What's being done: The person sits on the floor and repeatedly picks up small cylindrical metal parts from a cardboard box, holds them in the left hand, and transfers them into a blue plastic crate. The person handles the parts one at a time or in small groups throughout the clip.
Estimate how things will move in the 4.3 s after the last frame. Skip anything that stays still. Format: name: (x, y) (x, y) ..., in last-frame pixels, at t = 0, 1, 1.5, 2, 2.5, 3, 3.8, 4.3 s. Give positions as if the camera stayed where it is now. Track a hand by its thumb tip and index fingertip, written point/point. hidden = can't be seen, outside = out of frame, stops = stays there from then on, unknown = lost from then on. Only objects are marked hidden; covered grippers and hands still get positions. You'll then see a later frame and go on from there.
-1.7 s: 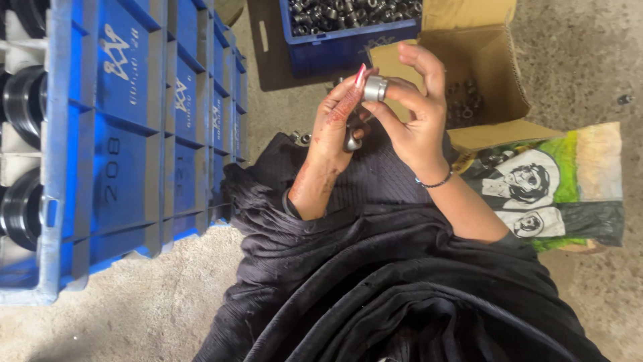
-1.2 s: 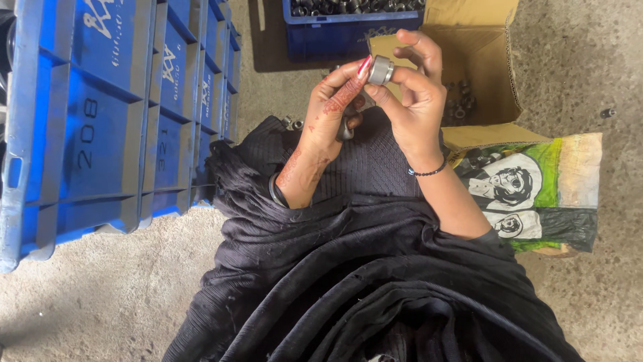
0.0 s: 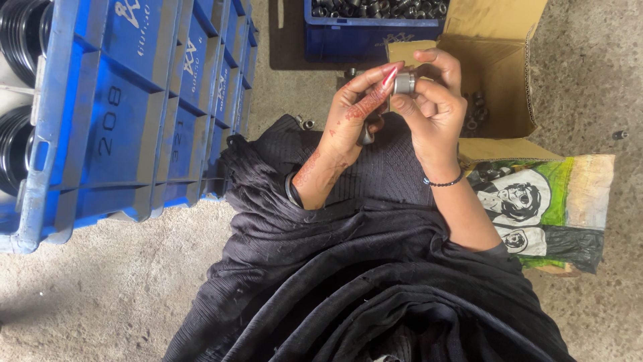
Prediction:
steel cylindrical bushing: (404, 82) (404, 88) (406, 80) (411, 79) (409, 89) (439, 81) (446, 81) (442, 101)
steel cylindrical bushing: hidden hidden hidden (371, 102) (369, 105) (403, 83) (415, 80) (425, 80)
left hand: (388, 86)/(396, 66) (394, 92)/(401, 71) (390, 90)/(399, 67) (359, 71)/(371, 43) (359, 64)/(378, 44) (388, 83)/(398, 66) (396, 86)/(407, 67) (369, 68)/(383, 56)
right hand: (389, 102)/(395, 85) (409, 79)/(403, 88) (394, 98)/(401, 86) (427, 81)/(440, 69) (373, 113)/(380, 103) (389, 101)/(401, 92) (398, 98)/(406, 87) (405, 95)/(418, 86)

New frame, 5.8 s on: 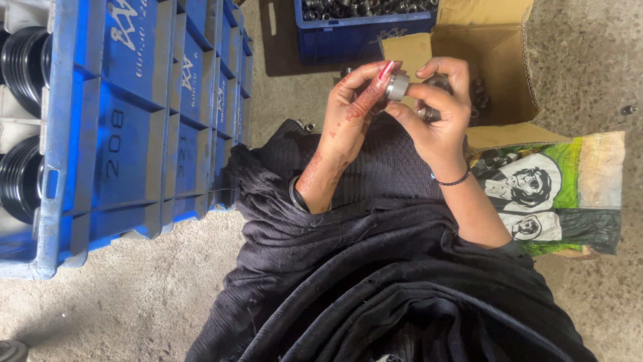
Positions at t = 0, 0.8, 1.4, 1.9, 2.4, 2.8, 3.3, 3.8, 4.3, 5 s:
steel cylindrical bushing: (429, 114) (435, 108) (437, 109) (437, 104) (442, 101) (434, 92) (422, 72) hidden hidden hidden
steel cylindrical bushing: (438, 84) (443, 81) (443, 79) (442, 77) (438, 79) (428, 73) (422, 56) hidden hidden hidden
steel cylindrical bushing: (397, 86) (408, 82) (408, 82) (411, 80) (448, 56) (439, 52) (426, 38) hidden hidden hidden
steel cylindrical bushing: (346, 72) (346, 72) (346, 72) (346, 72) (346, 72) (346, 72) (346, 72) (346, 72) (357, 61) (389, 30)
left hand: (381, 81)/(392, 64) (390, 83)/(404, 67) (392, 84)/(399, 64) (395, 91)/(392, 54) (387, 94)/(372, 56) (397, 86)/(384, 63) (390, 77)/(378, 54) (336, 59)/(334, 53) (323, 60)/(321, 60) (339, 76)/(340, 68)
right hand: (389, 105)/(403, 94) (393, 101)/(409, 94) (395, 101)/(408, 91) (406, 100)/(411, 89) (471, 54)/(449, 56) (464, 46)/(436, 51) (442, 31)/(423, 37) outside (349, 76)/(350, 72) (380, 40)/(380, 31)

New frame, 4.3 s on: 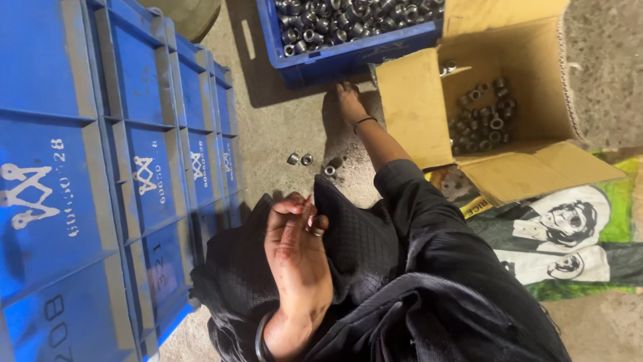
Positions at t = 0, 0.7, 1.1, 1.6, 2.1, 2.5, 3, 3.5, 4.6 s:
steel cylindrical bushing: (352, 108) (380, 135) (404, 248) (396, 285) (396, 271) (383, 145) hidden hidden hidden
left hand: (296, 216)/(295, 210) (320, 222)/(321, 206) (366, 262)/(374, 241) (366, 287)/(383, 268) (379, 267)/(387, 234) (323, 227)/(323, 200) (305, 221)/(303, 207) (222, 263)/(219, 243) (243, 235)/(239, 221)
right hand: (341, 105)/(342, 100) (370, 149)/(368, 134) (391, 257)/(401, 246) (385, 283)/(396, 286) (379, 285)/(397, 278) (381, 156)/(394, 152) (357, 66)/(359, 68) (325, 180)/(319, 156) unknown

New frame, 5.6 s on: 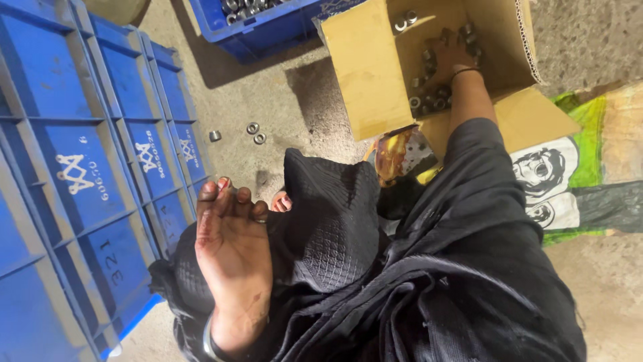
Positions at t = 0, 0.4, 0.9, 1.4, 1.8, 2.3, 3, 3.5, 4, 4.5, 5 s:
handful of steel bushings: hidden hidden hidden hidden (417, 57) (297, 194) (307, 192) (303, 188) (302, 192) (294, 201) (299, 211)
left hand: (209, 204)/(210, 189) (217, 188)/(218, 175) (244, 182)/(242, 170) (262, 182)/(256, 170) (258, 184)/(264, 162) (258, 157)/(318, 127) (260, 175)/(289, 171) (250, 170)/(281, 169) (246, 180)/(277, 174) (242, 190)/(268, 181) (249, 191)/(271, 184)
right hand: (427, 94)/(426, 38) (416, 94)/(412, 63) (415, 92)/(409, 69) (421, 88)/(413, 64) (403, 68)/(405, 57) (325, 214)/(321, 217) (406, 84)/(406, 67) (393, 121)/(381, 97) (392, 119)/(382, 98) (399, 118)/(390, 101) (403, 100)/(398, 84)

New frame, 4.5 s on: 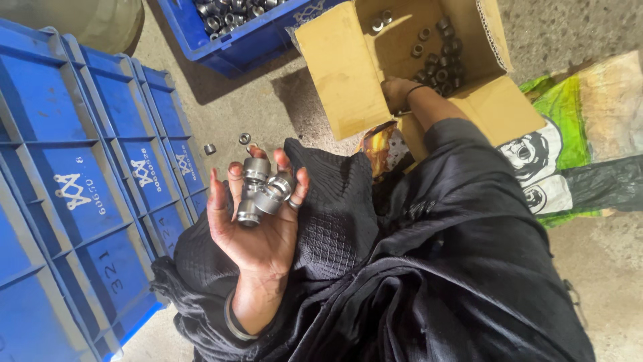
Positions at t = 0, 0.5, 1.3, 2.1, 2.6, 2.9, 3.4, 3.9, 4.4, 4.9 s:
handful of steel bushings: (263, 190) (269, 200) (332, 221) (278, 209) (269, 214) (233, 243) (238, 248) (241, 253) (249, 236) (254, 240)
handful of steel bushings: hidden (390, 74) (426, 73) (445, 70) (280, 270) (241, 288) hidden hidden hidden hidden
steel cylindrical bushing: hidden hidden hidden hidden hidden hidden (220, 325) (265, 251) (280, 224) (273, 252)
left hand: (210, 183)/(235, 172) (217, 183)/(237, 175) (367, 238)/(353, 219) (254, 188)/(251, 179) (231, 206)/(259, 195) (208, 238)/(242, 225) (201, 241)/(228, 239) (183, 244)/(208, 245) (196, 229)/(220, 230) (203, 233)/(227, 233)
right hand: (382, 112)/(372, 96) (382, 93)/(376, 79) (454, 55)/(436, 43) (481, 41)/(457, 49) (269, 280)/(265, 264) (235, 315)/(229, 290) (218, 342)/(198, 320) (256, 260)/(264, 241) (293, 225)/(279, 217) (278, 272)/(265, 248)

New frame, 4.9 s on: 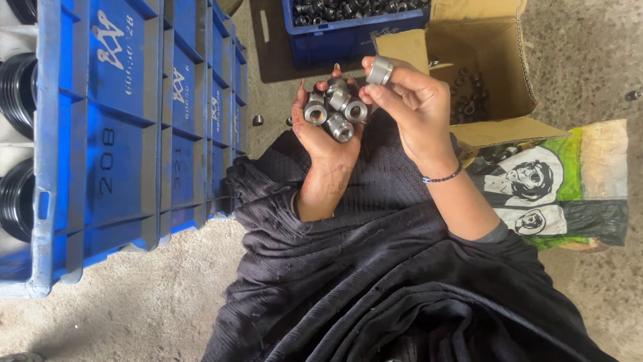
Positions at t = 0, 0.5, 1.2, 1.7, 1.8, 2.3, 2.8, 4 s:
steel cylindrical bushing: (379, 71) (387, 83) (393, 86) (393, 83) (393, 80) (401, 79) (404, 94) hidden
right hand: (376, 90)/(372, 70) (375, 96)/(375, 82) (373, 102)/(379, 84) (376, 99)/(379, 81) (376, 98)/(379, 80) (386, 97)/(392, 79) (409, 77)/(405, 72) (376, 99)/(375, 83)

